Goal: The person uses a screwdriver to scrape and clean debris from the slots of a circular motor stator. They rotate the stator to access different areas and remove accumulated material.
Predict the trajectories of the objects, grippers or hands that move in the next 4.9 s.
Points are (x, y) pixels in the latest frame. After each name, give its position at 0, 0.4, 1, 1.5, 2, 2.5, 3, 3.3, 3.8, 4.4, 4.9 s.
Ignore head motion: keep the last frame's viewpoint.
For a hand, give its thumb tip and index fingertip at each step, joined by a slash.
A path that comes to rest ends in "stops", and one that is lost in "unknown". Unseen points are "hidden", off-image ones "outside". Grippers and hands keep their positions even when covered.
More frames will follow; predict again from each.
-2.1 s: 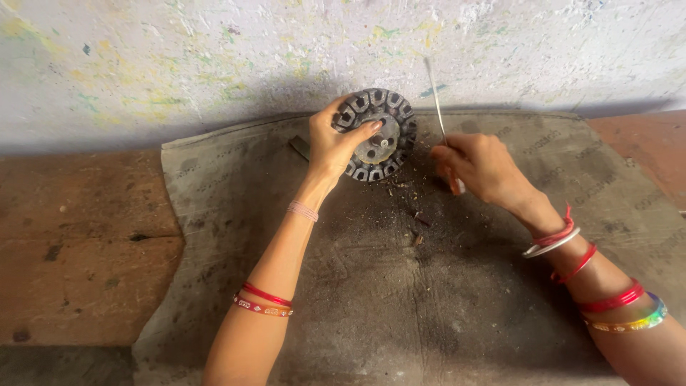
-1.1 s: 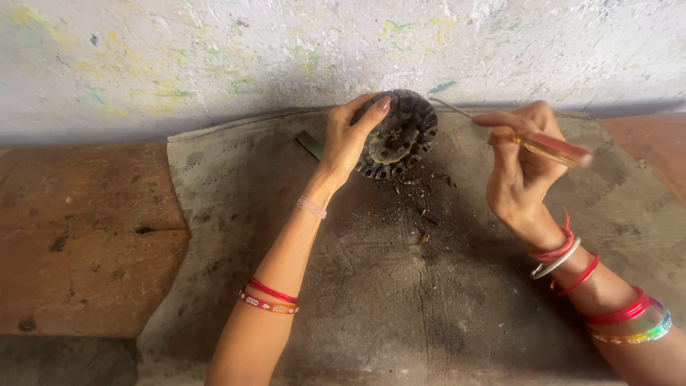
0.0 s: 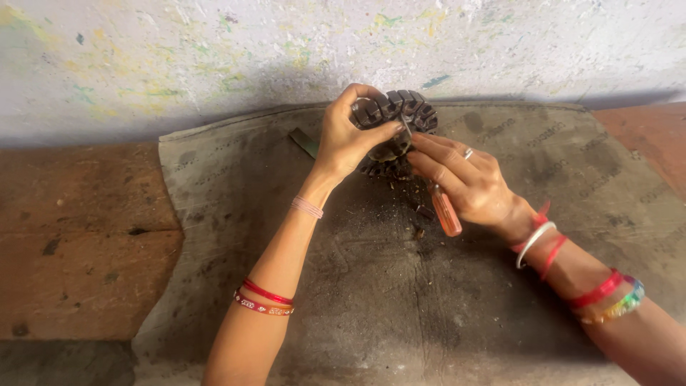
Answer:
screwdriver with translucent orange-red handle: (429, 175) (435, 183) (461, 183) (475, 173) (462, 179) (458, 184) (457, 188) (454, 189) (478, 174) (459, 182) (467, 185)
right hand: (421, 171)/(419, 155) (419, 173)/(423, 162) (441, 162)/(445, 163) (451, 151)/(454, 154) (444, 158)/(446, 159) (438, 163)/(443, 164) (438, 167)/(442, 167) (433, 169)/(437, 166) (456, 155)/(456, 154) (435, 166)/(441, 161) (450, 167)/(450, 167)

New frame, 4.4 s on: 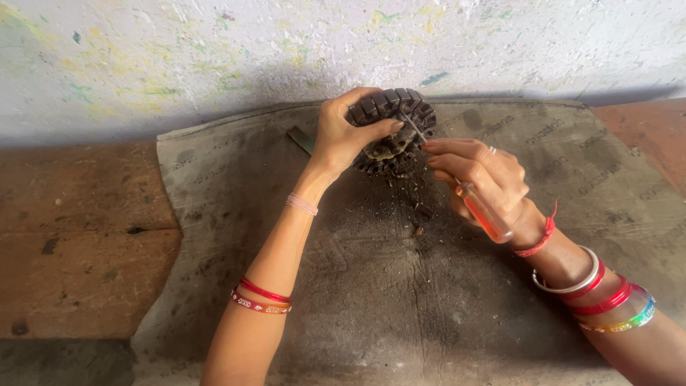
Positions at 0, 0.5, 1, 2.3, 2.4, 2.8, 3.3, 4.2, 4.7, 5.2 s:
dark circular slotted motor stator: (392, 131) (391, 130) (395, 131) (391, 132) (392, 132) (396, 131) (398, 123) (395, 119) (396, 116) (397, 113)
screwdriver with translucent orange-red handle: (456, 179) (464, 182) (443, 186) (512, 93) (478, 106) (478, 104) (416, 159) (514, 130) (487, 135) (476, 156)
left hand: (398, 127)/(392, 102) (396, 128)/(390, 102) (402, 130)/(395, 103) (393, 127)/(394, 103) (396, 128)/(397, 106) (397, 125)/(368, 95) (401, 136)/(400, 103) (391, 115)/(392, 95) (398, 124)/(394, 100) (400, 122)/(391, 96)
right hand: (431, 163)/(438, 158) (447, 164)/(447, 164) (428, 163)/(429, 155) (506, 87)/(483, 100) (475, 102)/(459, 107) (470, 102)/(453, 114) (409, 163)/(394, 158) (500, 126)/(479, 123) (474, 126)/(458, 120) (455, 143)/(452, 141)

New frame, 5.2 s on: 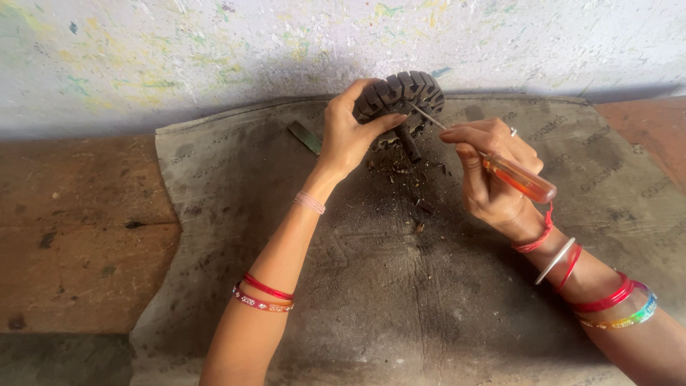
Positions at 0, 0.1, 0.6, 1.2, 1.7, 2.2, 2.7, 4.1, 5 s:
screwdriver with translucent orange-red handle: (479, 152) (478, 154) (447, 163) (458, 171) (438, 166) (452, 162) (446, 164) (420, 174) (442, 169)
right hand: (458, 139)/(455, 138) (457, 140)/(454, 137) (431, 151)/(427, 135) (429, 155)/(434, 149) (420, 158)/(419, 139) (429, 151)/(429, 140) (427, 153)/(431, 147) (423, 156)/(414, 147) (429, 159)/(433, 148)

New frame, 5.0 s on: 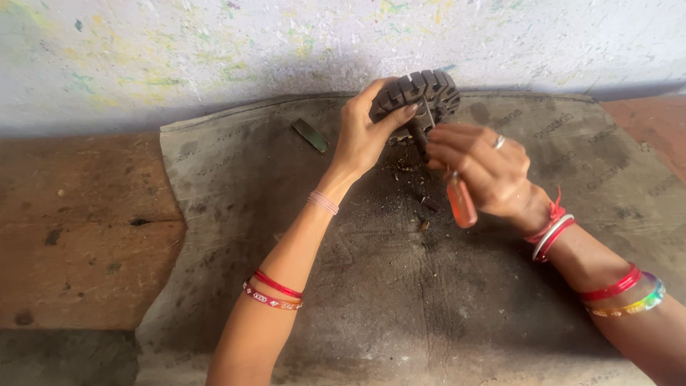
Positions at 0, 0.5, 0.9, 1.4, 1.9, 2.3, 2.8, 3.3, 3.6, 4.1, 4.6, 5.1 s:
screwdriver with translucent orange-red handle: (449, 166) (433, 172) (431, 170) (476, 167) (462, 169) (415, 208) (518, 152) (511, 148) (502, 161) (520, 112) (492, 157) (521, 140)
left hand: (415, 112)/(410, 88) (410, 109)/(405, 86) (412, 108)/(408, 88) (421, 118)/(420, 94) (418, 113)/(415, 87) (399, 99)/(397, 86) (413, 113)/(412, 89) (413, 113)/(410, 90) (410, 113)/(407, 95) (407, 111)/(399, 85) (413, 113)/(411, 89) (410, 107)/(407, 85)
right hand: (435, 157)/(439, 145) (429, 167)/(429, 154) (428, 172)/(432, 157) (440, 135)/(442, 125) (448, 142)/(443, 132) (420, 170)/(420, 164) (467, 123)/(475, 128) (469, 118)/(478, 122) (455, 135)/(454, 122) (475, 97)/(478, 100) (457, 109)/(457, 112) (471, 115)/(476, 115)

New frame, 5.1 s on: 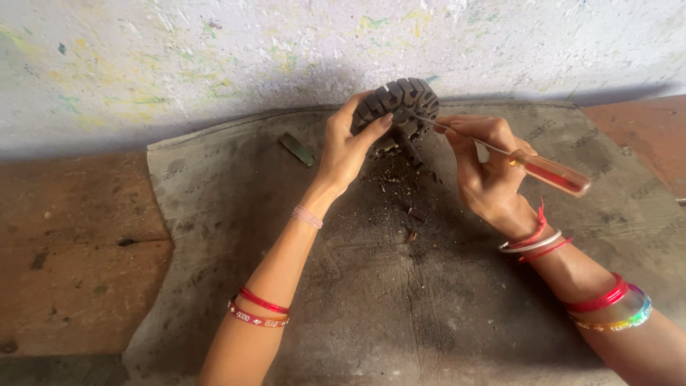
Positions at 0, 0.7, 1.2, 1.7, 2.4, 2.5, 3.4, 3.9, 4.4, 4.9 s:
dark circular slotted motor stator: (396, 116) (397, 115) (396, 115) (399, 116) (387, 118) (386, 119) (387, 118) (388, 118) (370, 126) (375, 129)
screwdriver with translucent orange-red handle: (499, 151) (487, 159) (477, 170) (453, 177) (481, 158) (481, 158) (514, 116) (451, 178) (461, 171) (473, 164)
left hand: (391, 119)/(389, 98) (393, 124)/(390, 96) (394, 125)/(388, 98) (395, 126)/(392, 105) (380, 122)/(377, 100) (380, 121)/(377, 101) (380, 125)/(377, 97) (392, 124)/(383, 107) (364, 118)/(361, 110) (374, 121)/(369, 111)
right hand: (450, 127)/(455, 128) (444, 128)/(451, 131) (444, 131)/(443, 134) (433, 141)/(437, 143) (439, 129)/(436, 126) (440, 130)/(438, 126) (464, 106)/(447, 110) (431, 142)/(421, 140) (424, 146)/(424, 142) (431, 137)/(428, 136)

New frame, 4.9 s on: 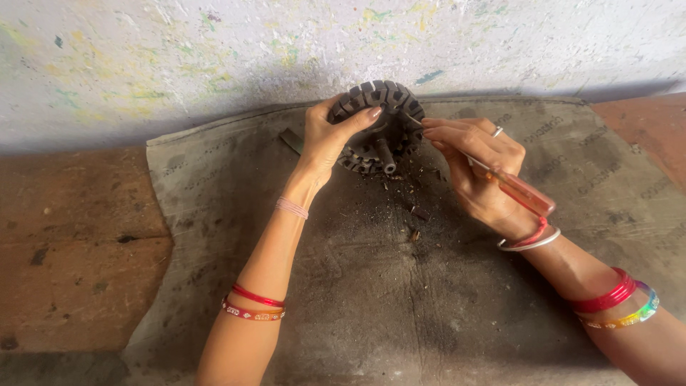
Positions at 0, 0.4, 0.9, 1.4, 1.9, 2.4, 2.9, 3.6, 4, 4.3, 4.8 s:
dark circular slotted motor stator: (377, 127) (380, 126) (379, 125) (392, 128) (391, 129) (390, 129) (382, 123) (390, 128) stops
screwdriver with translucent orange-red handle: (478, 163) (457, 174) (513, 106) (511, 147) (517, 150) (507, 150) (456, 197) (497, 163) (489, 170) (491, 171) (473, 188)
left hand: (376, 118)/(371, 108) (378, 121)/(374, 105) (375, 110)/(372, 107) (394, 127)/(391, 114) (397, 128)/(392, 109) (400, 128)/(394, 109) (382, 110)/(379, 108) (392, 126)/(390, 110) stops
right hand: (435, 135)/(432, 134) (434, 136)/(421, 137) (473, 105)/(461, 112) (460, 129)/(456, 122) (461, 127)/(457, 120) (447, 131)/(437, 126) (432, 144)/(425, 146) (447, 132)/(446, 132) (442, 133)/(439, 135) (444, 134)/(442, 136) (441, 142)/(429, 141)

